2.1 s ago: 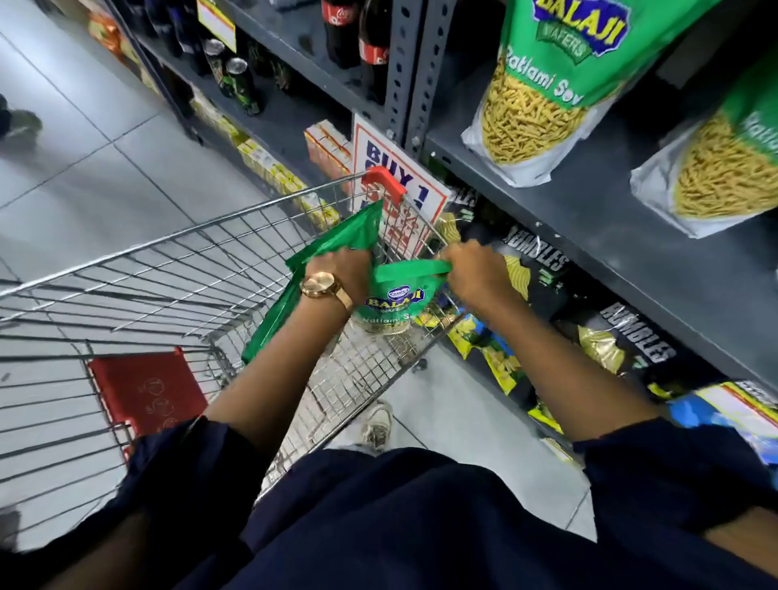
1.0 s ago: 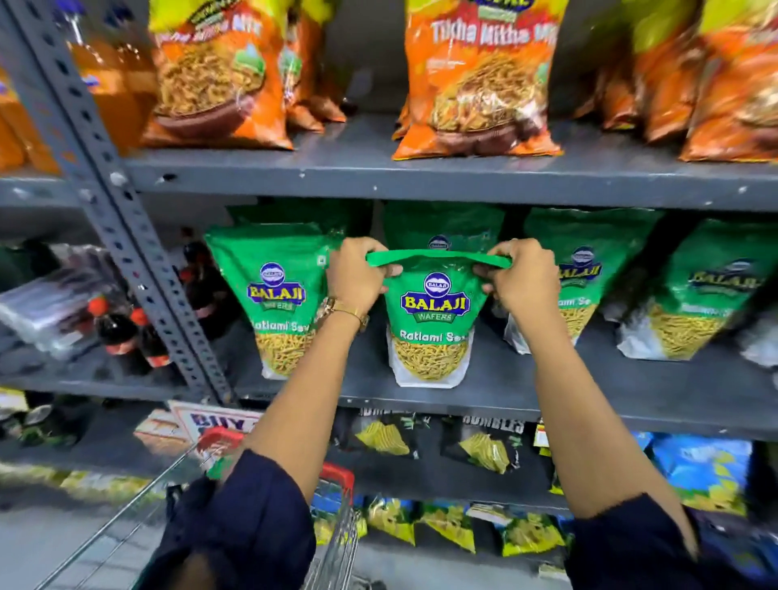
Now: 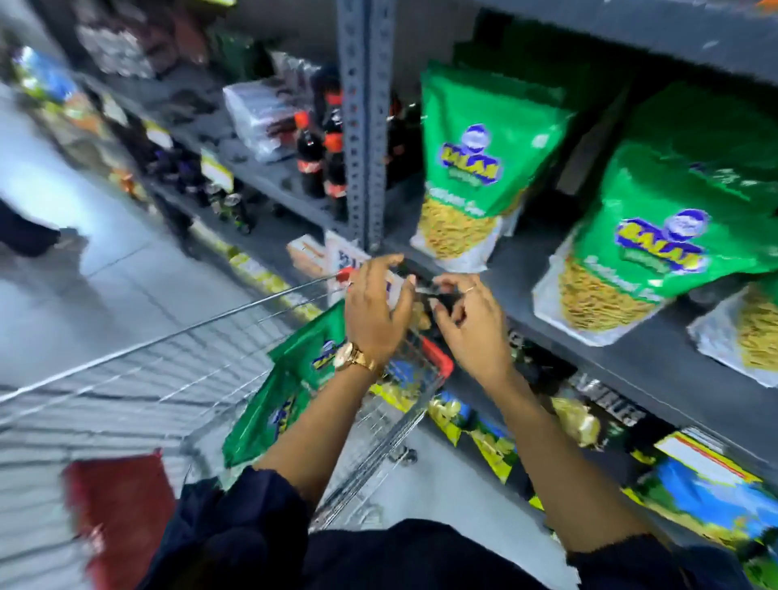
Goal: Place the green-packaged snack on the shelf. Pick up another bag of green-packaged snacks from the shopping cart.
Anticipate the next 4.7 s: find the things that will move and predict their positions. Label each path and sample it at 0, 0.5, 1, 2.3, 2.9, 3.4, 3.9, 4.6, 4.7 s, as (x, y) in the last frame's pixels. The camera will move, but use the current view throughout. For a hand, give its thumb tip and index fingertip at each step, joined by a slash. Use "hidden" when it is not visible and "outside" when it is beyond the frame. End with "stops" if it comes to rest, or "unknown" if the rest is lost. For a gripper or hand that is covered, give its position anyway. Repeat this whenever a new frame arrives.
green Balaji Ratlami Sev bag: (267, 420) (257, 413) (283, 422) (418, 328) outside outside outside (711, 396) hidden
left hand: (407, 278)/(399, 266) (269, 436)/(236, 427) (263, 426)/(253, 425) (404, 358)/(380, 306) outside/(770, 302) outside (760, 369)/(736, 339) (364, 413)/(365, 422) (339, 415)/(338, 421)
right hand: (438, 301)/(438, 279) (302, 404)/(300, 378) (326, 427)/(330, 391) (431, 336)/(437, 318) outside outside outside (387, 384)/(387, 371) (371, 384)/(376, 372)

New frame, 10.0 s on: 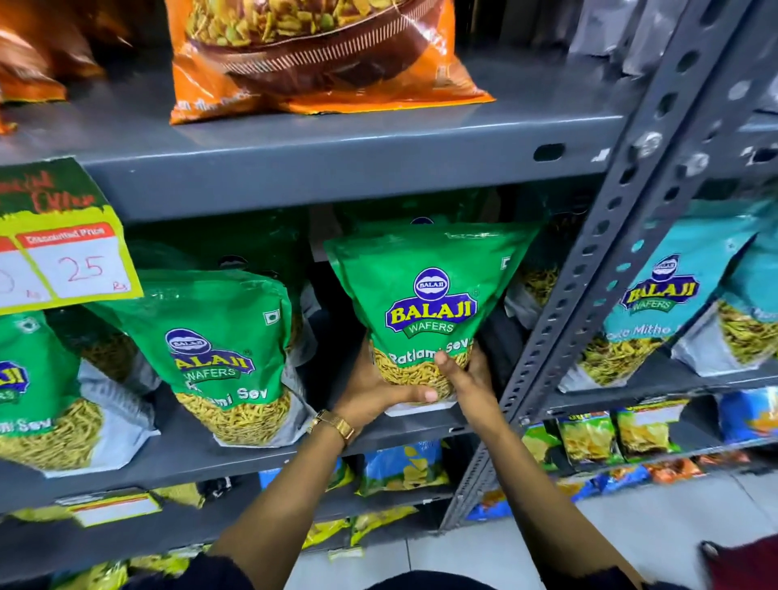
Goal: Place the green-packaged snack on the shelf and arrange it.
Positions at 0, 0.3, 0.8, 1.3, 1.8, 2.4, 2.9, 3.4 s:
green Balaji Ratlami Sev bag: (49, 395) (49, 395) (49, 395) (49, 395) (49, 395) (49, 395) (49, 395) (78, 371)
green Balaji Ratlami Sev bag: (216, 359) (216, 359) (216, 359) (216, 359) (239, 354) stops
green Balaji Ratlami Sev bag: (428, 316) (432, 314) (435, 314) (457, 320) stops
left hand: (430, 400)/(410, 345) (435, 398)/(410, 341) (433, 399)/(404, 331) (237, 465)/(170, 404) (189, 376)/(221, 355) (202, 370)/(222, 348) outside outside/(4, 375)
right hand: (425, 358)/(433, 333) (433, 354)/(441, 327) (432, 351)/(454, 323) (299, 474)/(333, 388) (240, 373)/(309, 334) (246, 366)/(293, 334) outside/(60, 426) (63, 385)/(142, 359)

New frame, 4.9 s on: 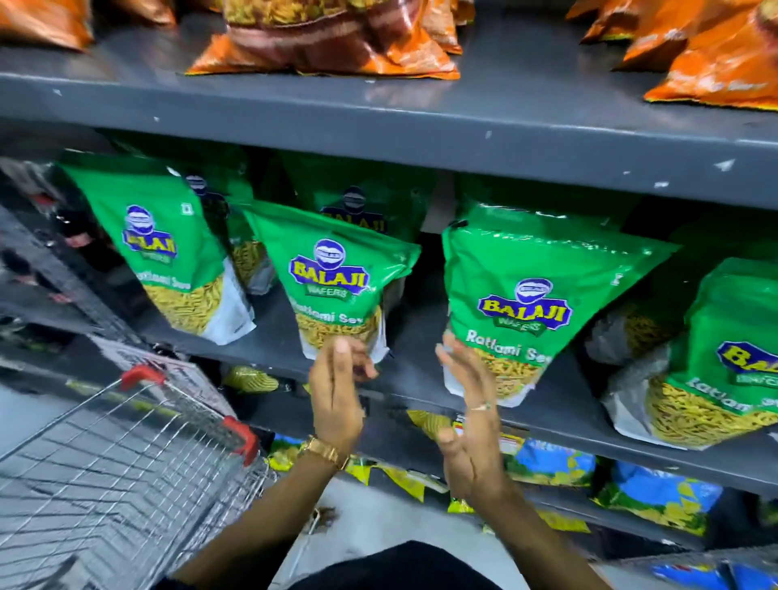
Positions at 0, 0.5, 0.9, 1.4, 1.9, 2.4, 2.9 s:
green Balaji Ratlami Sev bag: (331, 282) (389, 296) (402, 297) (404, 297) stops
green Balaji Ratlami Sev bag: (164, 249) (164, 249) (164, 249) (164, 249) (164, 249) (198, 268) (202, 268)
left hand: (340, 341)/(365, 351) (342, 293)/(362, 285) (357, 304)/(374, 301) (356, 299)/(386, 296) (257, 330)/(262, 304) (164, 284)/(208, 278) (174, 288)/(214, 287)
right hand: (442, 409)/(439, 335) (412, 307)/(448, 296) (414, 303)/(425, 297) (415, 308)/(416, 305) (308, 393)/(352, 329) (245, 278)/(288, 273) (245, 274)/(285, 265)

